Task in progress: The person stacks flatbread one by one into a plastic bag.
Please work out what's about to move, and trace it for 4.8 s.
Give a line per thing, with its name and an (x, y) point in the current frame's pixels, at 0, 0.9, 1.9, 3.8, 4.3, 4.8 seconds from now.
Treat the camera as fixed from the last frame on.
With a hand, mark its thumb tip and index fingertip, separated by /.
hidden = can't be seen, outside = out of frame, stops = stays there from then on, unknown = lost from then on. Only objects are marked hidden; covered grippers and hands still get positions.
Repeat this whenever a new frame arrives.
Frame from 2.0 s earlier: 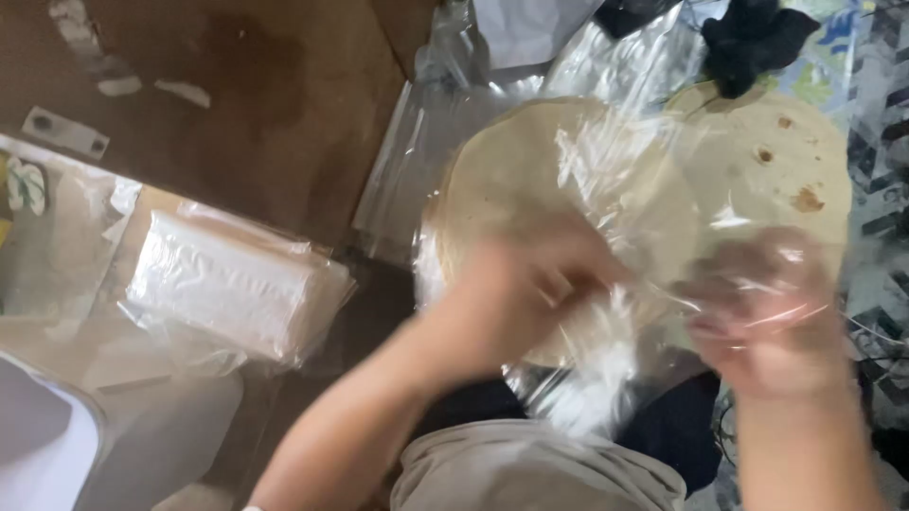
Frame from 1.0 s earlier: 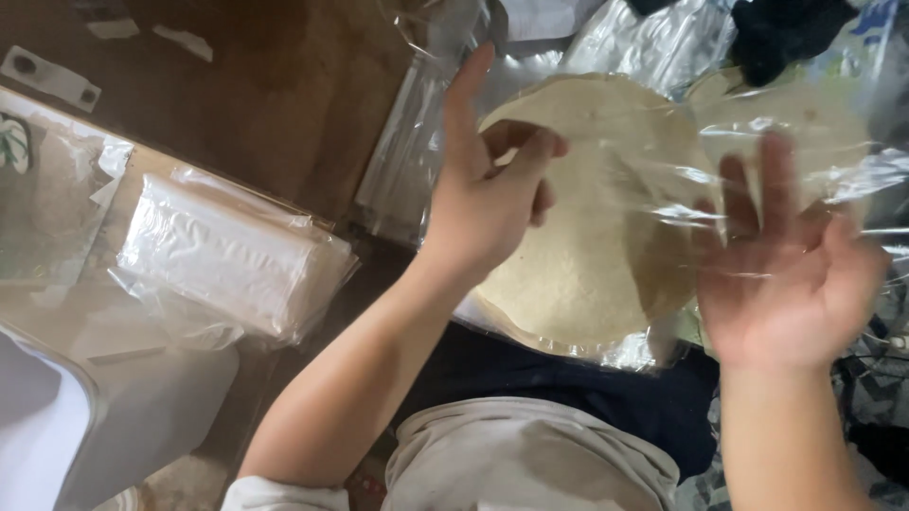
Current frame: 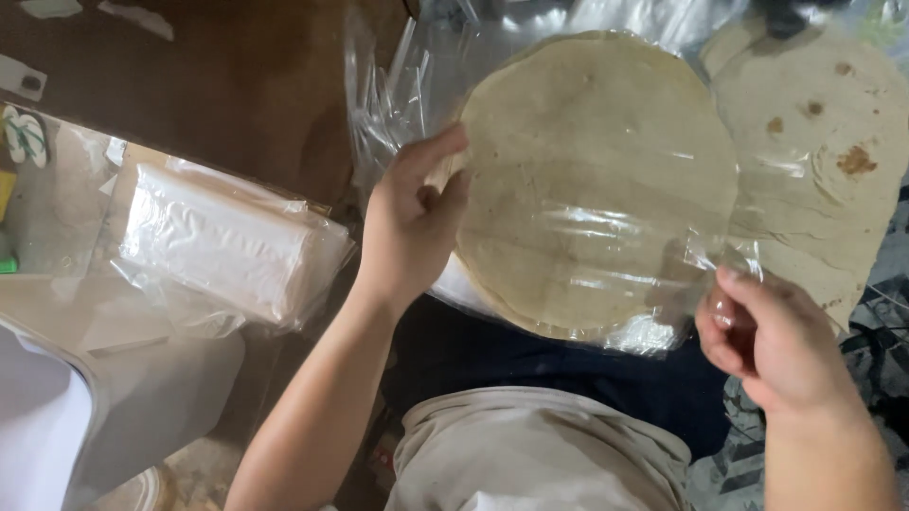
clear plastic sheet: (589, 192) (609, 190) (561, 197) (561, 197) (561, 197) hidden
flatbread with large brown spots: (810, 163) (810, 163) (815, 172) outside (906, 147) (721, 204)
left hand: (464, 181)/(462, 136) (609, 209)/(615, 136) (626, 242)/(600, 157) (741, 249)/(728, 189) outside/(907, 240) (580, 271)/(601, 241)
right hand: (731, 274)/(733, 316) (644, 233)/(663, 168) (728, 159)/(746, 158) outside unknown

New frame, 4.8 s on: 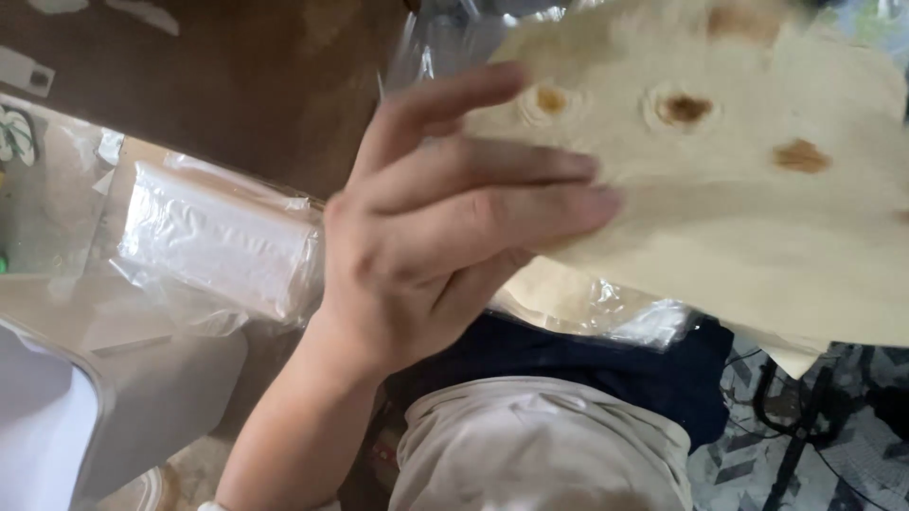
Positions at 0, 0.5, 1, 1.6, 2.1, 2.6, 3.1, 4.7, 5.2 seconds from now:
flatbread with large brown spots: (710, 170) (581, 192) (581, 192) (581, 192) (581, 192) (581, 192) (581, 192) (581, 192) hidden
clear plastic sheet: hidden (414, 116) (389, 243) (625, 175) (634, 157) (595, 189) (566, 183) (588, 212) hidden
flatbread with small brown spots: (798, 129) (798, 129) (798, 129) (798, 129) (798, 129) (798, 129) (798, 129) (750, 148) (583, 180)
left hand: (577, 228)/(600, 197) (435, 191)/(394, 137) (356, 135)/(430, 196) (575, 247)/(458, 72) (480, 70)/(485, 21) (451, 188)/(464, 155) (604, 212)/(584, 126) (596, 159)/(607, 153) (404, 200)/(409, 184)
right hand: (851, 246)/(819, 240) (713, 306)/(710, 281) (614, 288)/(726, 105) (807, 20)/(781, 73) (797, 10)/(788, 25) (716, 146)/(789, 95) (677, 142)/(685, 85) unknown

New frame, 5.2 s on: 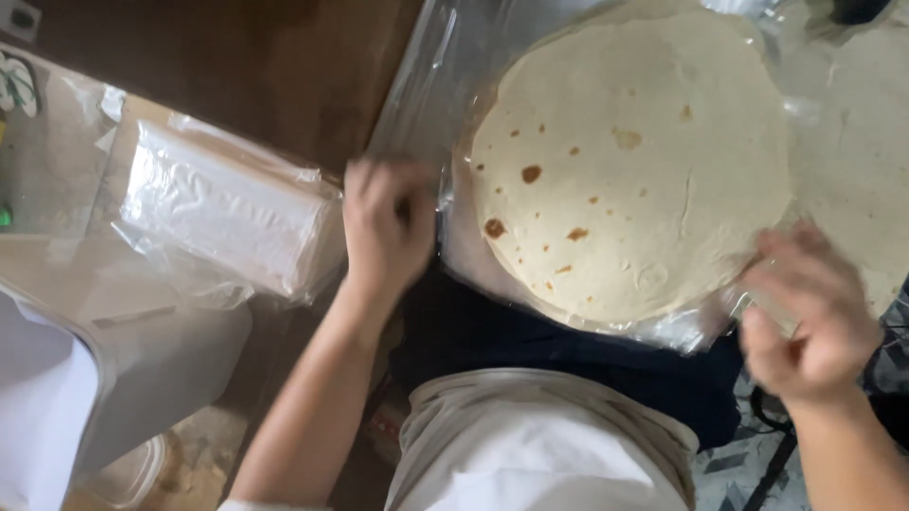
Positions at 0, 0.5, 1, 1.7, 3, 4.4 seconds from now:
clear plastic sheet: hidden (433, 80) (429, 67) (691, 225) (848, 269) (619, 190)
left hand: (422, 191)/(429, 175) (425, 149)/(423, 146) (385, 81)/(379, 87) (668, 334)/(719, 305) (360, 96)/(366, 70) (518, 66)/(449, 16)
right hand: (724, 311)/(730, 282) (750, 271)/(767, 262) (748, 263)/(772, 262) (761, 316)/(741, 300) outside (775, 231)/(834, 177)

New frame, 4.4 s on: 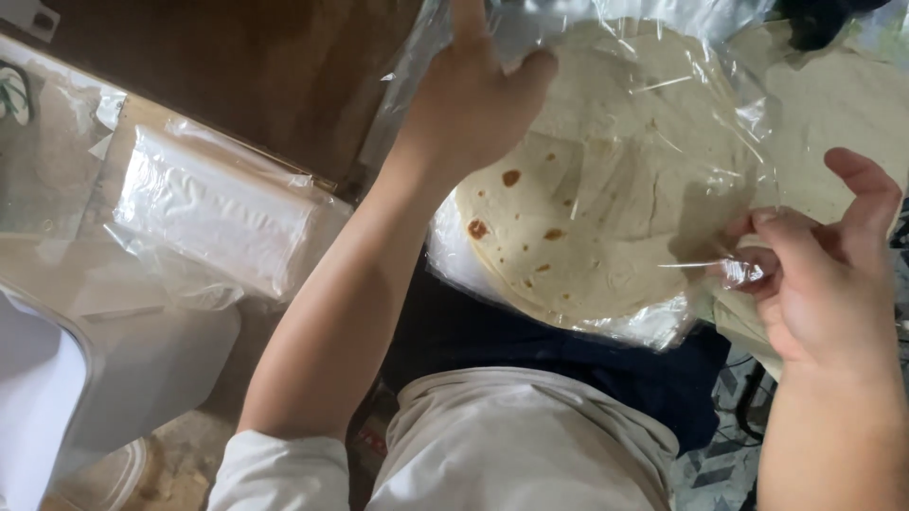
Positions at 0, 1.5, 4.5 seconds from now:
clear plastic sheet: (625, 170) (644, 163) (646, 225)
pale flatbread: (831, 135) (831, 135) (795, 228)
left hand: (534, 42)/outside (659, 197)/(675, 104) (639, 148)/(674, 113)
right hand: (773, 216)/(831, 166) (699, 228)/(718, 172) (871, 215)/(868, 202)

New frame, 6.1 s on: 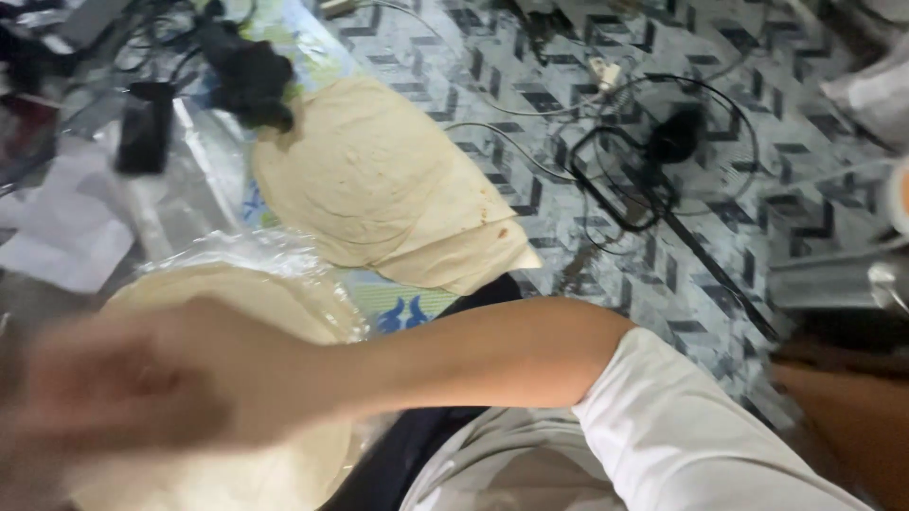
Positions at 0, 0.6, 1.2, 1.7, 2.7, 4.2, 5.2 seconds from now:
clear plastic sheet: hidden (176, 459) (86, 496) (175, 459) (158, 473) stops
plain pale flatbread: (355, 170) (355, 170) (355, 170) (355, 170) (335, 174) (345, 173) (350, 166)
left hand: (25, 464)/outside outside outside outside (218, 451)/(133, 436) (218, 459)/(136, 443) (222, 457)/(142, 443)
right hand: (81, 441)/(100, 439) (174, 295)/(180, 285) (116, 239)/(97, 293) (232, 306)/(231, 234) (288, 221)/(295, 212) (260, 182)/(249, 170) (268, 180)/(260, 170)

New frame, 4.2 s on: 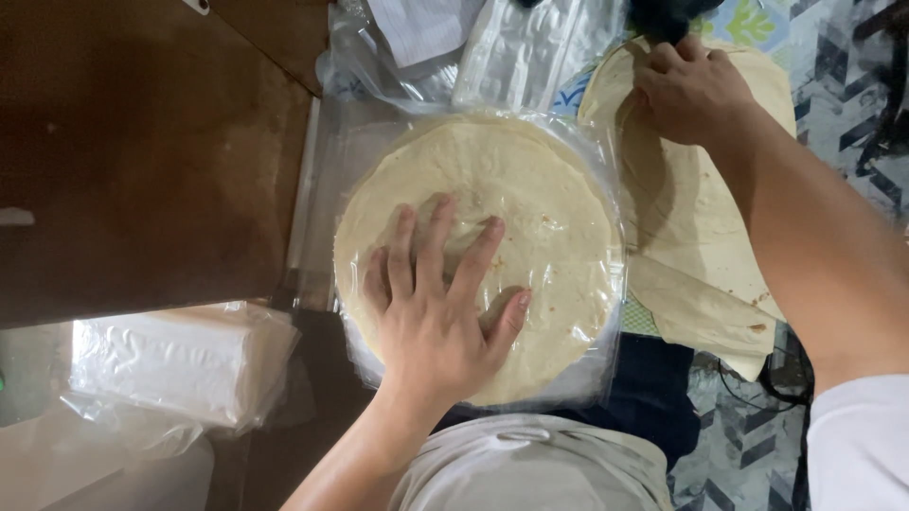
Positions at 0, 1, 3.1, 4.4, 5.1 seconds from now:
plain pale flatbread: (689, 156) (701, 158) (485, 182) (424, 265) (424, 265)
clear plastic sheet: hidden hidden hidden (320, 150) (316, 129)
left hand: (522, 294)/(496, 223) (525, 297)/(500, 228) (375, 254)/(327, 180) (339, 218)/(334, 217) (304, 173)/(314, 171)
right hand: (643, 97)/(644, 78) (649, 102)/(651, 87) (637, 167)/(631, 162) unknown

